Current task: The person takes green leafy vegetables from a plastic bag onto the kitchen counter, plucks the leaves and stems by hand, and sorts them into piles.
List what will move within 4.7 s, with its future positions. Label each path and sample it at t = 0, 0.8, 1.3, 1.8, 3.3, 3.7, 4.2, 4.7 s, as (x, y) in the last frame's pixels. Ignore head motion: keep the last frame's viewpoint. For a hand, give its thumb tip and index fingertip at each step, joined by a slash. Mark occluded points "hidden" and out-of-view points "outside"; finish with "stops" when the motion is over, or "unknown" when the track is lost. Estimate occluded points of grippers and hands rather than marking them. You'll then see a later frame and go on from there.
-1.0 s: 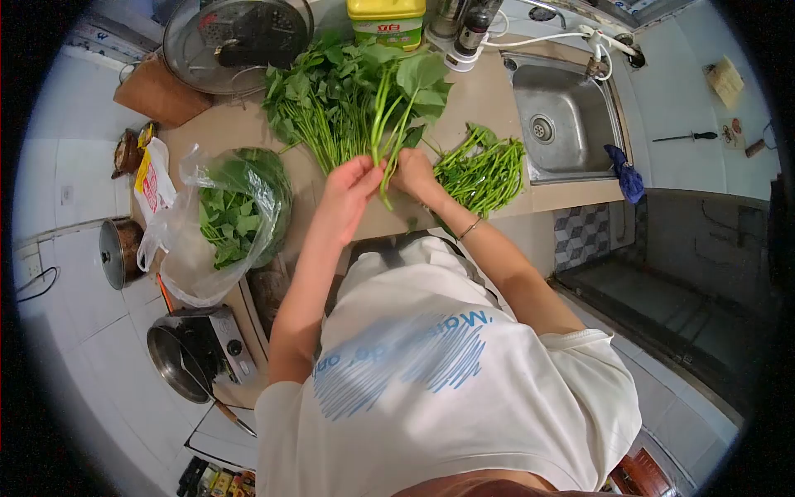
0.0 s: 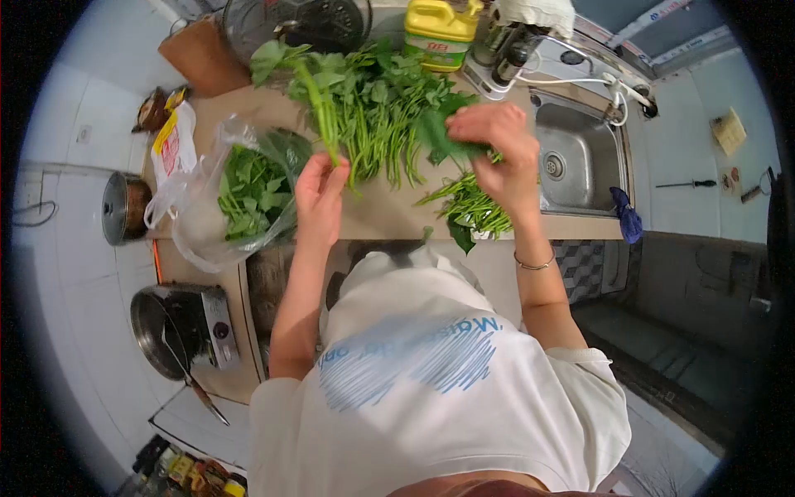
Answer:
long leafy green vine stem: (323, 114) (362, 112) (367, 109) (346, 100) (364, 89) (362, 94) (376, 99) (379, 99)
handful of green leaves with stalks: (445, 134) (481, 152) (423, 226) (408, 155) (413, 140) (517, 134) hidden hidden
left hand: (343, 169)/(341, 159) (363, 168)/(360, 166) (363, 165)/(358, 165) (353, 165)/(353, 156) (356, 160)/(349, 145) (354, 161)/(348, 147) (363, 165)/(359, 151) (363, 166)/(360, 151)
right hand: (468, 148)/(457, 136) (389, 184)/(386, 178) (374, 184)/(380, 180) (481, 104)/(471, 104) (430, 89)/(425, 88) (601, 85)/(592, 84) (405, 127)/(404, 119) (407, 162)/(383, 155)

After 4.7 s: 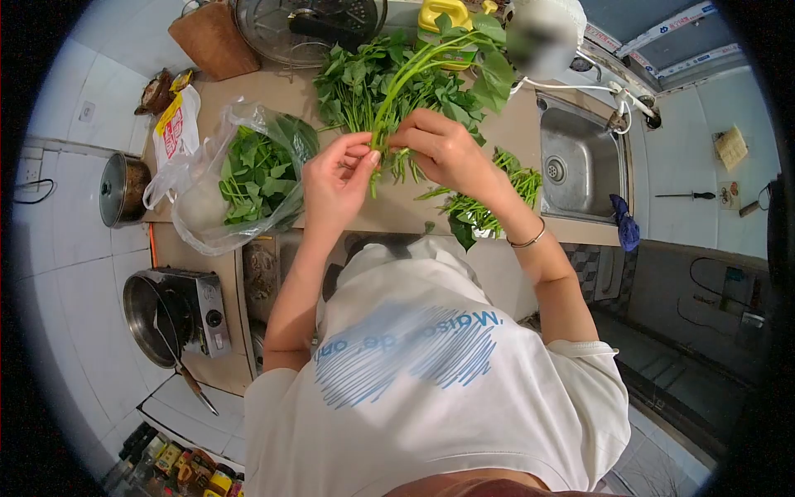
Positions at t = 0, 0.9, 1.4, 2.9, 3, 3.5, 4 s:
long leafy green vine stem: (394, 89) (403, 84) (422, 115) (411, 101) (409, 101) (414, 104) (432, 116)
handful of green leaves with stalks: hidden (514, 134) (536, 110) (502, 110) (497, 112) (423, 176) (526, 135)
left hand: (374, 154)/(371, 140) (366, 154)/(372, 145) (369, 164)/(371, 146) (361, 165)/(376, 163) (364, 164)/(380, 163) (367, 164)/(376, 157) (358, 168)/(365, 152)
right hand: (418, 153)/(396, 144) (568, 80)/(554, 80) (434, 136)/(435, 128) (435, 103)/(438, 92) (432, 107)/(432, 96) (452, 86)/(441, 90) (525, 81)/(523, 65)

